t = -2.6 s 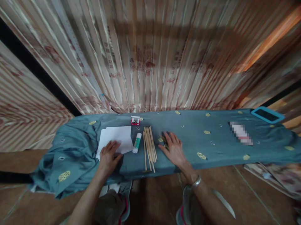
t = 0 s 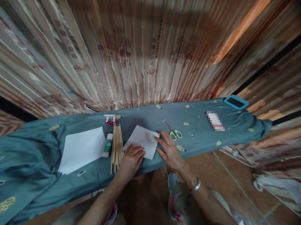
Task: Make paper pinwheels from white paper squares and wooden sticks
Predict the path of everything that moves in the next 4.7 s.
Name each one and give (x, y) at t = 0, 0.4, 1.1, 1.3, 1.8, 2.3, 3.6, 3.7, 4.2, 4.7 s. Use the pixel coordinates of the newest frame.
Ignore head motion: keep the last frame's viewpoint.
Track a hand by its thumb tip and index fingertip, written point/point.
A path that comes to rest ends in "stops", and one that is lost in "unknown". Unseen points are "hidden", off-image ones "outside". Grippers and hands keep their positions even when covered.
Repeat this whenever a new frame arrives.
white paper square: (142, 142) (145, 141) (148, 149) (148, 149) (151, 147) (150, 145) (144, 146) (145, 146) (147, 145) (148, 145)
left hand: (142, 155)/(146, 154) (130, 136)/(128, 135) (139, 148)/(138, 133) (151, 166)/(151, 151) (149, 161)/(155, 157) (145, 162)/(147, 146) (147, 170)/(149, 155) stops
right hand: (158, 148)/(155, 137) (165, 136)/(163, 131) (163, 151)/(156, 140) (159, 165)/(154, 147) (164, 151)/(161, 146) (155, 138)/(153, 139) (149, 137)/(146, 139) (149, 138)/(146, 139) (150, 153)/(154, 139) (166, 138)/(166, 128)

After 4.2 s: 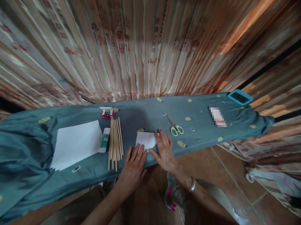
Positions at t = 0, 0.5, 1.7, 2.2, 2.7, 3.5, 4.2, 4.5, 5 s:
white paper square: (146, 141) (147, 140) (147, 142) (151, 144) (152, 144) (153, 141) stops
left hand: (148, 167)/(148, 150) (147, 165)/(148, 151) (130, 166)/(137, 161) (148, 169)/(153, 168) (144, 157)/(148, 150) (144, 148)/(150, 142) (145, 147)/(151, 142) stops
right hand: (149, 149)/(154, 134) (167, 133)/(167, 123) (154, 152)/(151, 144) (152, 160)/(146, 156) (155, 155)/(152, 156) (157, 145)/(158, 137) (157, 143)/(155, 139) (157, 141)/(155, 139) (157, 140)/(154, 138)

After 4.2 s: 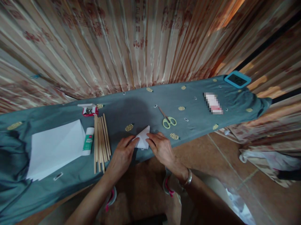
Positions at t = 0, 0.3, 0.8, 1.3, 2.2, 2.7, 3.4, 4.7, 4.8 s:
left hand: (133, 146)/(140, 139) (134, 145)/(139, 139) (136, 145)/(140, 139) (137, 146)/(140, 138) (139, 146)/(144, 138) (141, 148)/(145, 138) (148, 156)/(148, 142) (130, 162)/(132, 150) (130, 162)/(132, 149)
right hand: (147, 140)/(145, 135) (147, 138)/(145, 135) (147, 137)/(144, 134) (148, 136)/(145, 134) (148, 133)/(146, 133) unknown

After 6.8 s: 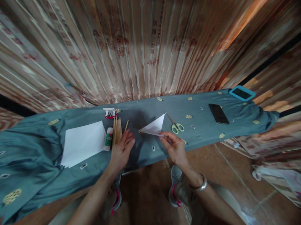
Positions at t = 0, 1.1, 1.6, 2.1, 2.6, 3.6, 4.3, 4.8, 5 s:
white paper square: (155, 128) (147, 139) (145, 139) stops
single wooden stick: (127, 127) (135, 130) (127, 133) stops
left hand: (133, 139)/(131, 130) (141, 140)/(139, 135) (130, 139)/(129, 131) (140, 144)/(139, 142) (139, 143)/(140, 143) (143, 147)/(142, 143) stops
right hand: (160, 138)/(158, 137) (149, 147)/(149, 140) (144, 151)/(145, 140) (146, 150)/(145, 139) (147, 149)/(143, 141) stops

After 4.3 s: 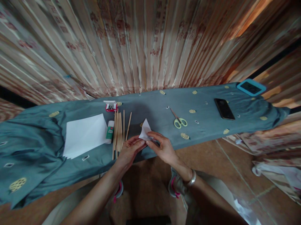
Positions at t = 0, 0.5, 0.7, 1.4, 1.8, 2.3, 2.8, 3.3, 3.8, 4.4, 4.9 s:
green-handled scissors: (178, 121) (178, 121) (178, 121) (178, 121) (178, 121) (178, 121) (176, 119) (177, 124) (176, 123) (184, 124) (173, 123)
white paper square: (146, 131) (145, 131) (145, 132) (150, 134) (152, 128) (154, 132) (151, 124) (147, 116) (145, 115) (149, 118) (151, 125)
left hand: (145, 141)/(143, 137) (145, 141)/(143, 137) (144, 141)/(142, 137) (139, 137)/(138, 132) (135, 133)/(133, 132) (137, 134)/(134, 135) (136, 130)/(132, 131) (134, 126)/(128, 126) (133, 128)/(126, 129) (135, 129)/(129, 129) (136, 131)/(133, 130)
right hand: (147, 142)/(146, 135) (146, 142)/(145, 135) (147, 141)/(145, 135) (161, 129)/(158, 130) (168, 126)/(167, 130) (167, 126)/(166, 127) (176, 120)/(174, 119) (180, 129)/(179, 124) (178, 127)/(176, 125) (177, 126)/(178, 121) (165, 126)/(169, 121)

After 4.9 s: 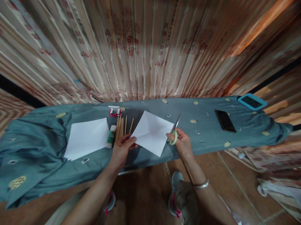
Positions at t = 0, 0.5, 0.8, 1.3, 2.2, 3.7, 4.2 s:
green-handled scissors: (174, 133) (167, 136) (155, 155) (153, 158) (154, 157) (153, 156) (154, 154)
white paper square: (152, 133) (139, 127) (127, 121) (133, 123) (135, 124) (138, 125) (141, 126)
left hand: (138, 138)/(134, 137) (139, 138)/(135, 138) (130, 134)/(127, 136) (134, 136)/(131, 137) (136, 138)/(133, 139) (138, 140)/(135, 140) (140, 140)/(137, 140)
right hand: (166, 135)/(170, 130) (159, 140)/(161, 134) (150, 161)/(148, 154) (149, 164)/(145, 159) (150, 164)/(145, 156) stops

